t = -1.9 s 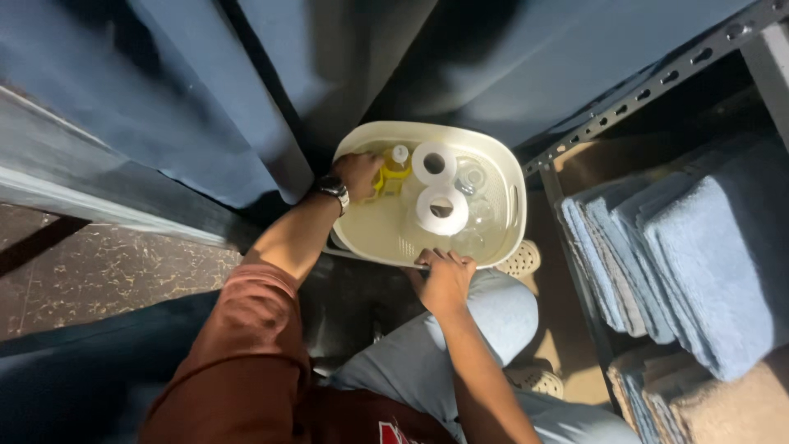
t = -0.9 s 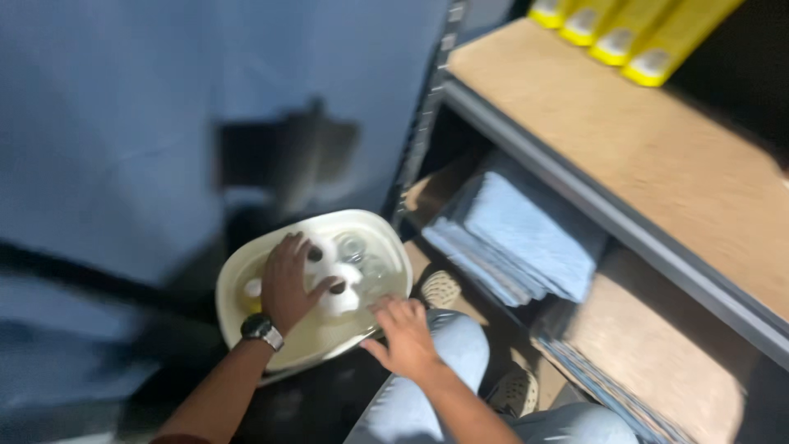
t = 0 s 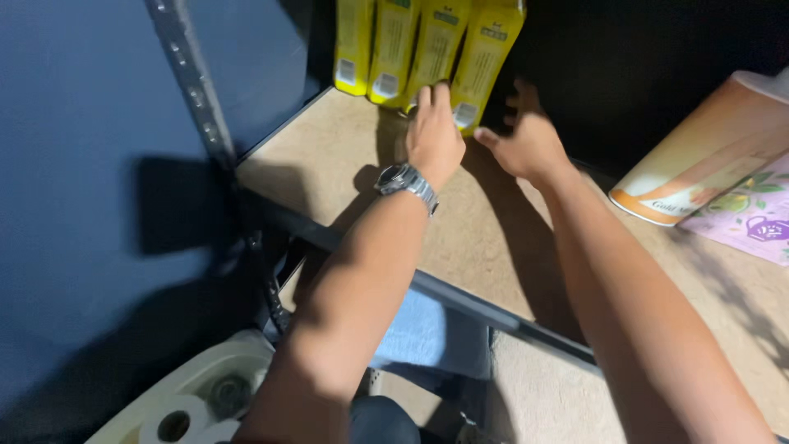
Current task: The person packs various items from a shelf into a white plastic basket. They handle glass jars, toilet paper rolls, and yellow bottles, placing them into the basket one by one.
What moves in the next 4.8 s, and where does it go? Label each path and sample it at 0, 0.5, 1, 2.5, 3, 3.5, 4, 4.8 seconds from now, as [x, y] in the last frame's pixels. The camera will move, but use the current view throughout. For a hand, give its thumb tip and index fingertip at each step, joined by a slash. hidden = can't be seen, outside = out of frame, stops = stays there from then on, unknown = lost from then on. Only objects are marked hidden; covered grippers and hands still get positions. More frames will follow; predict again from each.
yellow drink bottle with white cap: [486, 62] [492, 78] [577, 166] outside outside outside outside outside
left hand: [451, 131]/[449, 93] [499, 108]/[455, 74] [581, 199]/[548, 145] unknown
right hand: [473, 130]/[518, 82] [471, 141]/[470, 127] [543, 233]/[555, 179] outside outside outside outside outside/[326, 418]

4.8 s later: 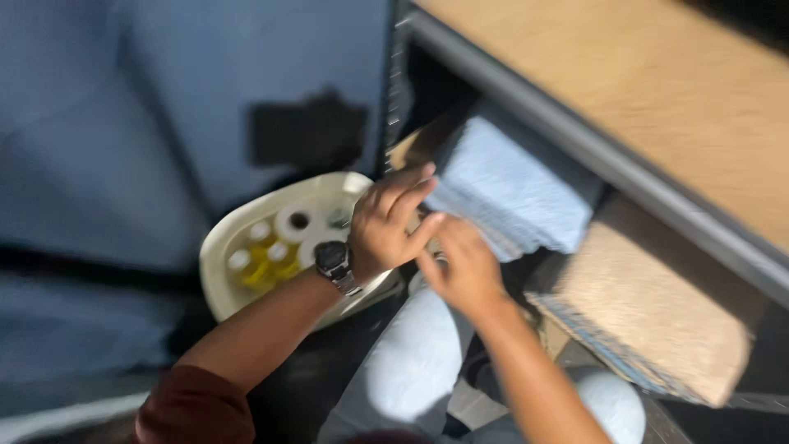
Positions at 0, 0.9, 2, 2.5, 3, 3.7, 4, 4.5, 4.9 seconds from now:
yellow drink bottle with white cap: hidden outside outside [771, 35] [416, 233] [260, 280] [256, 284] [253, 286] [251, 290]
left hand: [448, 213]/[437, 174] outside [670, 162]/[668, 91] [653, 181]/[660, 76] [423, 217]/[402, 131] [275, 260]/[242, 239] [260, 278]/[237, 264] [259, 288]/[243, 271] [257, 289]/[242, 275]
right hand: [419, 245]/[426, 221] [582, 160]/[630, 94] [706, 100]/[785, 71] [704, 93]/[743, 79] [417, 281]/[411, 227] [347, 299]/[342, 254] [290, 301]/[285, 271] [284, 351]/[281, 322] [277, 355]/[279, 330]

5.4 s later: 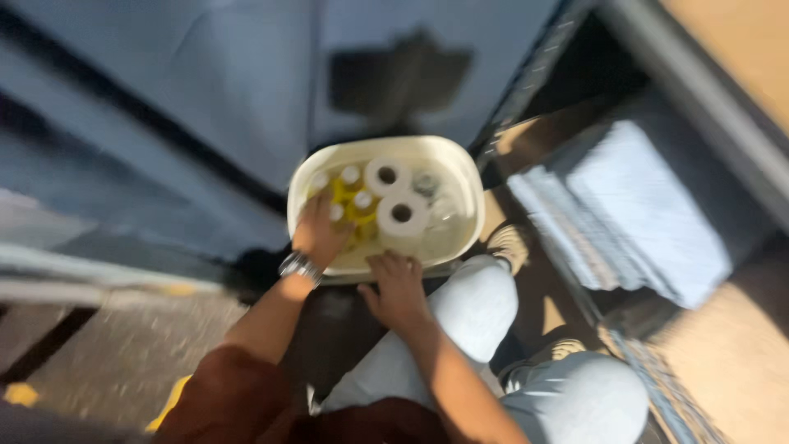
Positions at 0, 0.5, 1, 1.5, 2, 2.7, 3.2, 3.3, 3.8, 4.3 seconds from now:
yellow drink bottle with white cap: outside outside outside outside outside outside [511, 238] [452, 230] [359, 233] [365, 234]
left hand: [353, 223]/[332, 192] [605, 183]/[598, 123] outside outside outside outside [571, 220]/[525, 173] [497, 211]/[439, 183] [375, 228]/[366, 205] [370, 237]/[368, 218]
right hand: [360, 288]/[367, 258] [762, 238]/outside [726, 194]/outside [715, 191]/outside outside outside [476, 252]/[490, 214] [429, 250]/[444, 216] [379, 249]/[388, 220] [382, 239]/[388, 233]

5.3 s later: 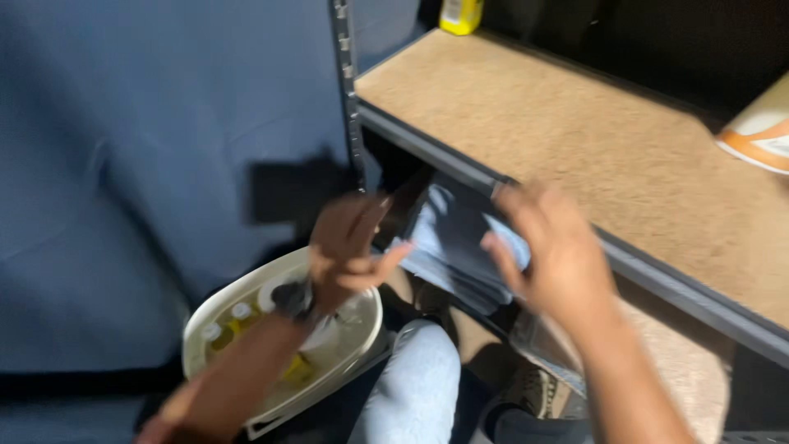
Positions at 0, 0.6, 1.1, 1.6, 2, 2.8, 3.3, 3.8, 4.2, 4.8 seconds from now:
yellow drink bottle with white cap: [460, 15] outside outside [599, 40] outside [359, 282] [224, 364] [251, 377] [260, 382] [250, 386]
left hand: [412, 241]/[387, 208] outside [465, 33]/[443, 13] [574, 125]/[546, 88] [723, 219]/[709, 168] unknown
right hand: [482, 236]/[493, 198] [555, 146]/[558, 124] [552, 144]/[556, 123] [586, 156]/[649, 103] [732, 167]/outside [354, 309]/[350, 261] [236, 391]/[227, 350] [297, 370]/[294, 357] [298, 391]/[294, 379] [462, 283]/[466, 267]

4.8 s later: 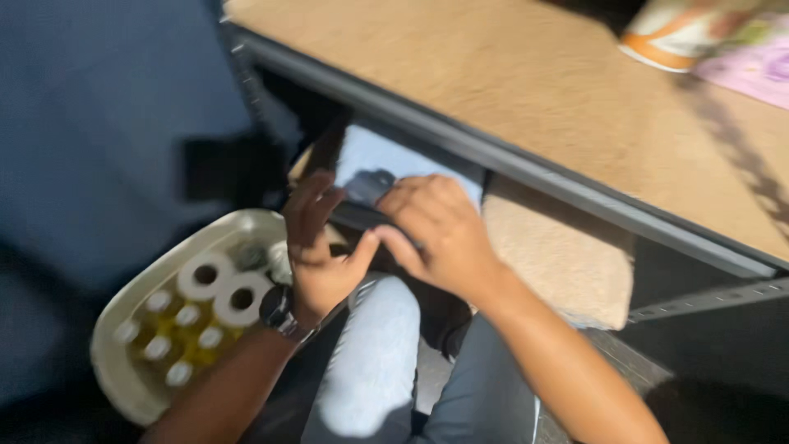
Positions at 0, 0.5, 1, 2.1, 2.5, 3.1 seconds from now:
orange and cream powder canister: [678, 32] [678, 32] outside [363, 228] [209, 325] [249, 331]
left hand: [378, 227]/[338, 197] [652, 22]/outside [683, 6]/outside [321, 233]/[302, 191] [192, 354]/[170, 320] [241, 358]/[226, 337]
right hand: [375, 233]/[377, 215] [621, 138]/[676, 69] [605, 160]/[656, 106] [384, 234]/[388, 183] [254, 328]/[234, 294] [267, 325]/[252, 311]

